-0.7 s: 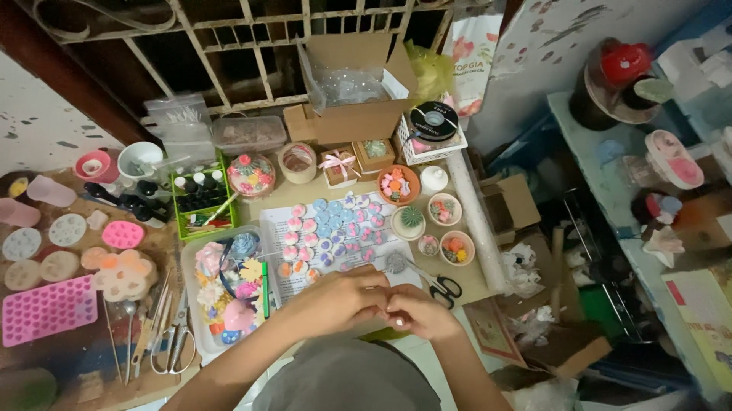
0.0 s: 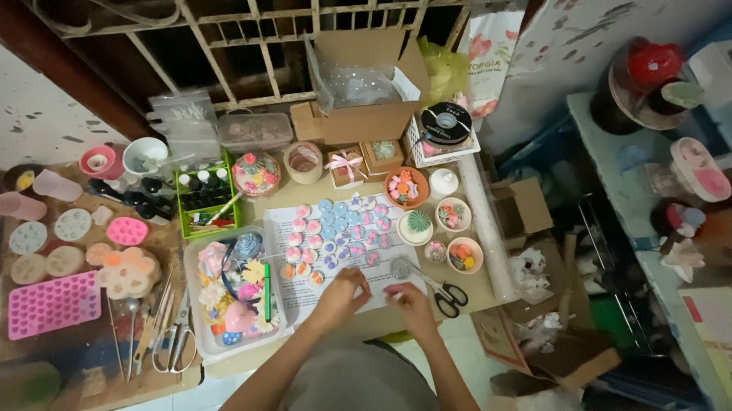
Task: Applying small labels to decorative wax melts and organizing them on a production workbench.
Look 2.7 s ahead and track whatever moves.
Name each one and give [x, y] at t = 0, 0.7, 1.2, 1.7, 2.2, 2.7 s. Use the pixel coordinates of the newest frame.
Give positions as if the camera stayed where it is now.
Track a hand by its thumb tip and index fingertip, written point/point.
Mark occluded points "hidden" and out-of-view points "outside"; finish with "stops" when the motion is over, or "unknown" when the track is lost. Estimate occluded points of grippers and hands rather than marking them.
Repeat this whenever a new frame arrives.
round wax melt in a silver cup: hidden hidden hidden [404, 264] [391, 276] [391, 276]
small white label: [396, 296] [434, 320] [449, 315] [416, 274] [393, 282] [395, 277]
left hand: [366, 298]/[366, 293] [374, 272]/[372, 256] [374, 264]/[372, 249] [388, 260]/[407, 248] [376, 275]/[398, 260] [377, 278]/[399, 262]
right hand: [388, 300]/[387, 291] [422, 316]/[426, 315] [430, 305]/[433, 305] [426, 278]/[424, 274] [402, 283]/[405, 278] [391, 284]/[407, 262]

